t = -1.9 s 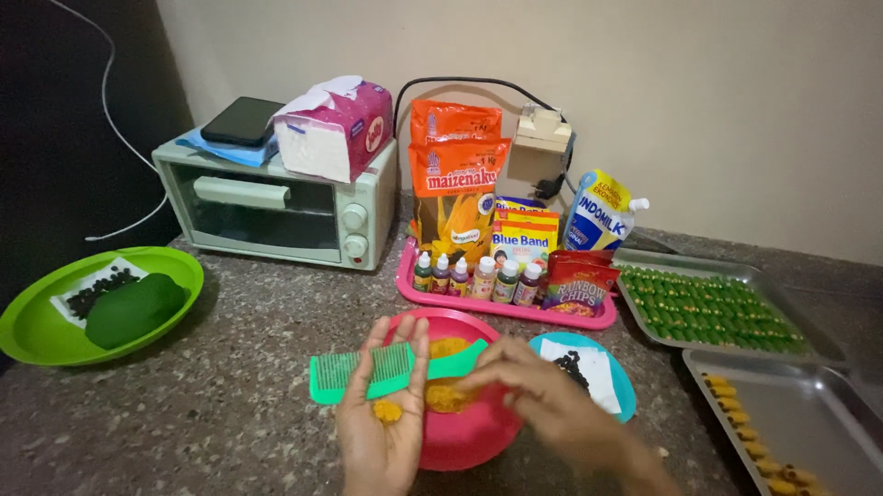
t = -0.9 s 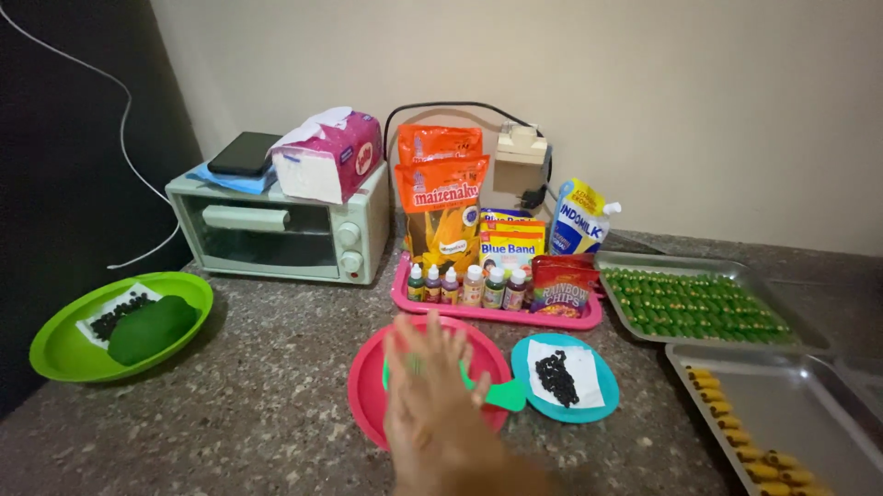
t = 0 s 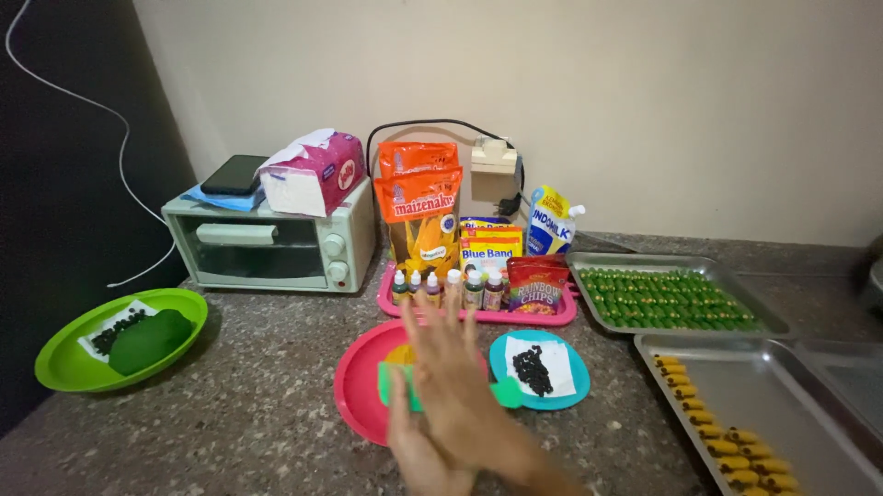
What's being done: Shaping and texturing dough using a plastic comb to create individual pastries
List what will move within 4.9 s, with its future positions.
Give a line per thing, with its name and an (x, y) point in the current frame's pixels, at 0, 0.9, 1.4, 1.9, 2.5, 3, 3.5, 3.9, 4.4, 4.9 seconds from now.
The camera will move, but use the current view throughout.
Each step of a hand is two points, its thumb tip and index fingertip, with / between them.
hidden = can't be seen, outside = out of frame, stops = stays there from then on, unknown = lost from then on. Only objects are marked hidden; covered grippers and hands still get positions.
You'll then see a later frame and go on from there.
green plastic comb: (430, 390) (394, 385) (423, 394) (406, 387) (403, 387) (419, 394) (445, 398) (467, 414) (499, 428) (486, 423)
small yellow dough piece: hidden (425, 440) (440, 439) (419, 428) (426, 443) (438, 433) (459, 421) (474, 412) (491, 402) (463, 397)
left hand: (397, 352)/(442, 308) (381, 400)/(372, 336) (372, 391)/(407, 348) (346, 389)/(383, 344) (375, 388)/(408, 340) (364, 386)/(413, 345) (394, 386)/(435, 356) (446, 398)/(474, 346) (527, 435)/(479, 397) (439, 386)/(474, 372)
right hand: (396, 366)/(406, 299) (429, 355)/(455, 307) (446, 330)/(464, 283) (425, 441)/(418, 380) (427, 374)/(418, 339) (446, 448)/(425, 384) (427, 403)/(423, 354) (469, 340)/(452, 307) (489, 318)/(477, 293) (560, 345)/(554, 339)

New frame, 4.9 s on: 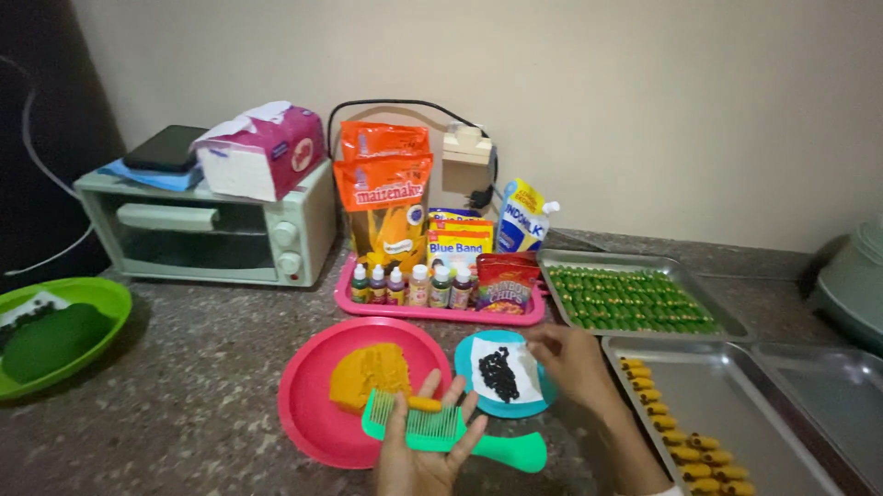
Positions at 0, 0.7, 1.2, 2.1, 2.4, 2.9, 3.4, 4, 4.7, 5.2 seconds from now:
green plastic comb: (448, 433) (463, 443) (468, 447) (474, 449) (471, 448) (458, 430) (442, 424) (450, 429) (456, 434) (456, 435)
small yellow dough piece: (424, 404) (443, 413) (448, 415) (454, 417) (451, 417) (436, 403) (427, 397) (429, 402) (435, 408) (434, 408)
left hand: (397, 393)/(437, 375) (420, 393)/(459, 391) (426, 396)/(464, 394) (433, 394)/(471, 399) (429, 396)/(467, 395) (410, 389)/(449, 380) (406, 385)/(438, 370) (405, 389)/(442, 378) (410, 392)/(450, 383) (409, 393)/(448, 382)
right hand: (529, 345)/(523, 338) (531, 356)/(515, 355) (516, 356)/(505, 350) (523, 352)/(515, 357) (521, 353)/(519, 357) (472, 369)/(470, 371) (442, 391)/(439, 394) (520, 346)/(510, 347) (524, 355)/(510, 353) (520, 359)/(513, 360)

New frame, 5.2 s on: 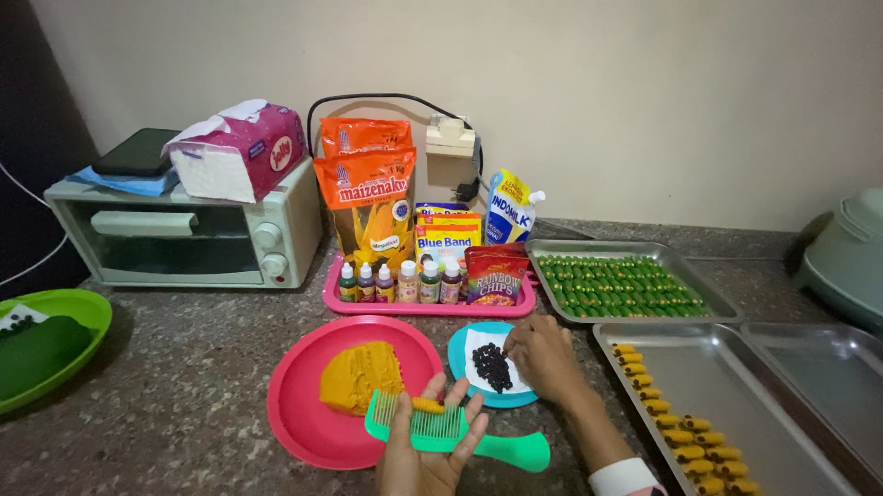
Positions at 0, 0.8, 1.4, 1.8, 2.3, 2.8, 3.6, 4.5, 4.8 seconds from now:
green plastic comb: (451, 431) (428, 427) (447, 429) (455, 437) (454, 448) (463, 443) (455, 438) (277, 389) (271, 393)
small yellow dough piece: (428, 405) (413, 402) (424, 403) (521, 390) (647, 372) (695, 398) (691, 408) hidden hidden
left hand: (402, 392)/(442, 378) (392, 392)/(426, 373) (400, 396)/(430, 387) (405, 388)/(447, 372) (404, 399)/(459, 395) (413, 398)/(468, 394) (405, 398)/(458, 390) (201, 408)/(244, 355) (193, 420)/(237, 362)
right hand: (513, 352)/(507, 353) (427, 411)/(435, 410) (433, 382)/(428, 387) (438, 402)/(436, 407) (648, 355)/(637, 352) (698, 388)/(700, 394) (709, 387)/(701, 387) (399, 367)/(373, 336) (397, 369)/(376, 348)

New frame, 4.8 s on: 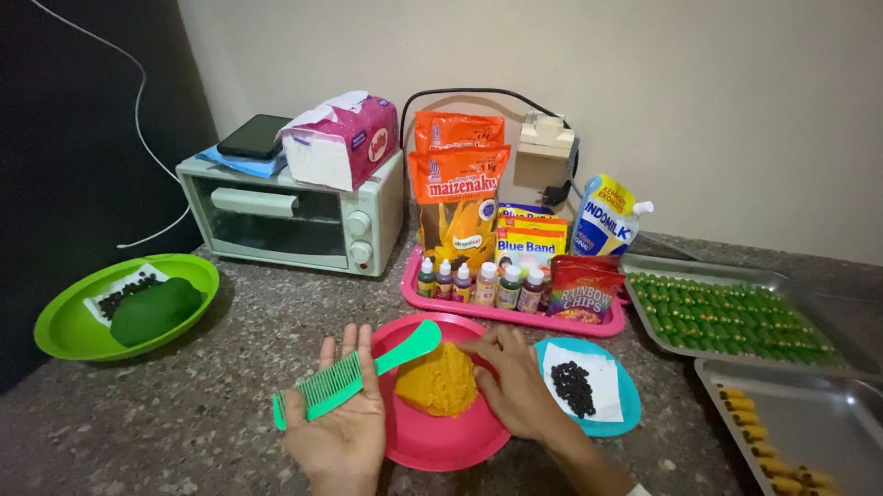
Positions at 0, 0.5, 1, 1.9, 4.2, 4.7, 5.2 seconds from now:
green plastic comb: (355, 376) (356, 375) (370, 376) (360, 381) hidden hidden (432, 405)
small yellow dough piece: hidden hidden (406, 396) (354, 419) (471, 459) hidden hidden
left hand: (286, 391)/(327, 341) (286, 392)/(328, 341) (303, 372)/(346, 328) (304, 375)/(326, 340) unknown
right hand: (478, 372)/(459, 347) (492, 370)/(467, 381) (457, 420)/(408, 387) (482, 389)/(448, 356) (456, 380)/(456, 307) (423, 373)/(415, 315) (418, 391)/(415, 323)

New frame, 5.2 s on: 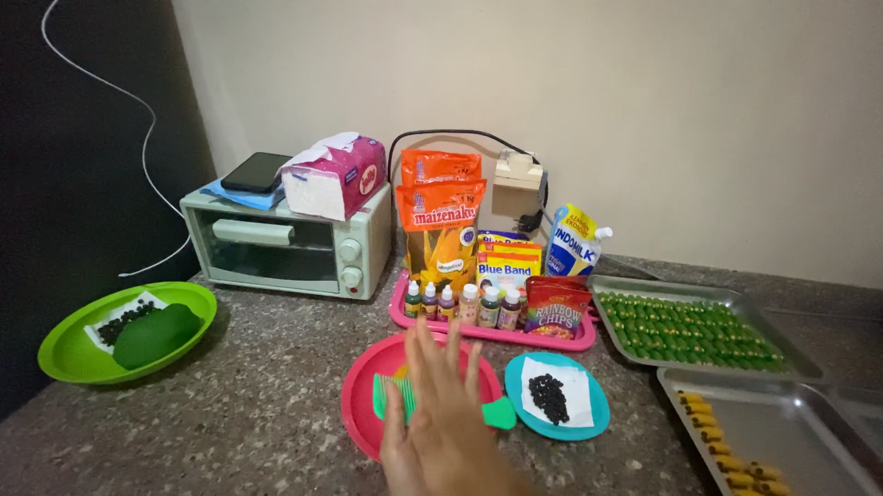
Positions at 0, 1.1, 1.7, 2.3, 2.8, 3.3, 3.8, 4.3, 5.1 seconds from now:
green plastic comb: (421, 401) (408, 412) (422, 401) (452, 424) (481, 443) (502, 455) (510, 462) (511, 467) (503, 462)
small yellow dough piece: hidden (435, 460) (426, 451) (452, 435) (472, 422) (482, 425) (496, 437) stops
left hand: (365, 483)/(418, 423) (396, 421)/(400, 338) (352, 392)/(397, 349) (421, 411)/(455, 369) (456, 415)/(475, 371) (458, 403)/(496, 391) (474, 408)/(509, 411) (480, 412)/(515, 418) (482, 417)/(525, 414)
right hand: (409, 393)/(406, 331) (454, 356)/(467, 299) (424, 454)/(425, 441) (435, 374)/(425, 324) (480, 333)/(465, 301) (556, 327)/(547, 315) (574, 395)/(566, 400) (565, 384)/(563, 392) (497, 418)/(497, 427)

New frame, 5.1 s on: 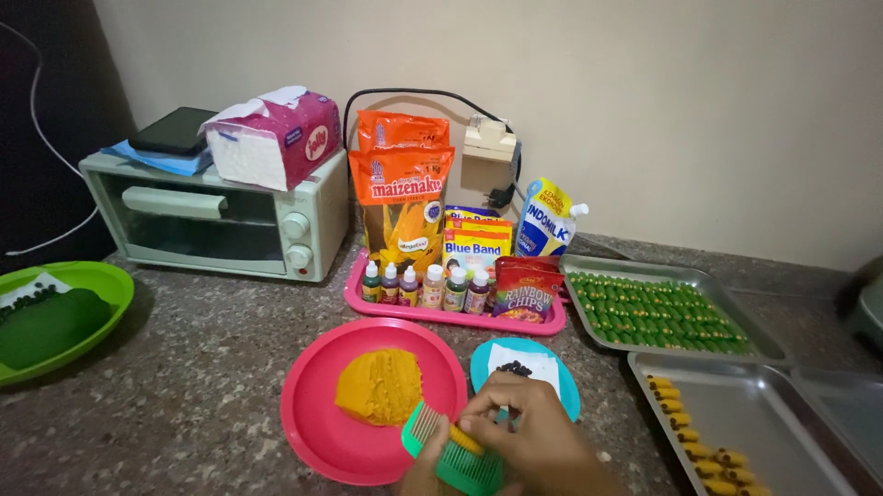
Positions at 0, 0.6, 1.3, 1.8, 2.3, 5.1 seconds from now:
green plastic comb: (466, 463) (475, 463) (480, 467) (463, 464) (463, 465) (444, 435)
small yellow dough piece: (465, 440) (465, 437) (462, 437) (455, 430) (456, 432) (688, 338)
left hand: (444, 415)/(492, 408) (442, 411)/(477, 414) (436, 413)/(483, 416) (443, 415)/(495, 402) (447, 418)/(499, 406) (380, 398)/(440, 372)
right hand: (460, 418)/(460, 429) (531, 365)/(523, 363) (548, 395)/(544, 401) (456, 440)/(467, 445) (457, 430)/(465, 429) (690, 341)/(671, 334)

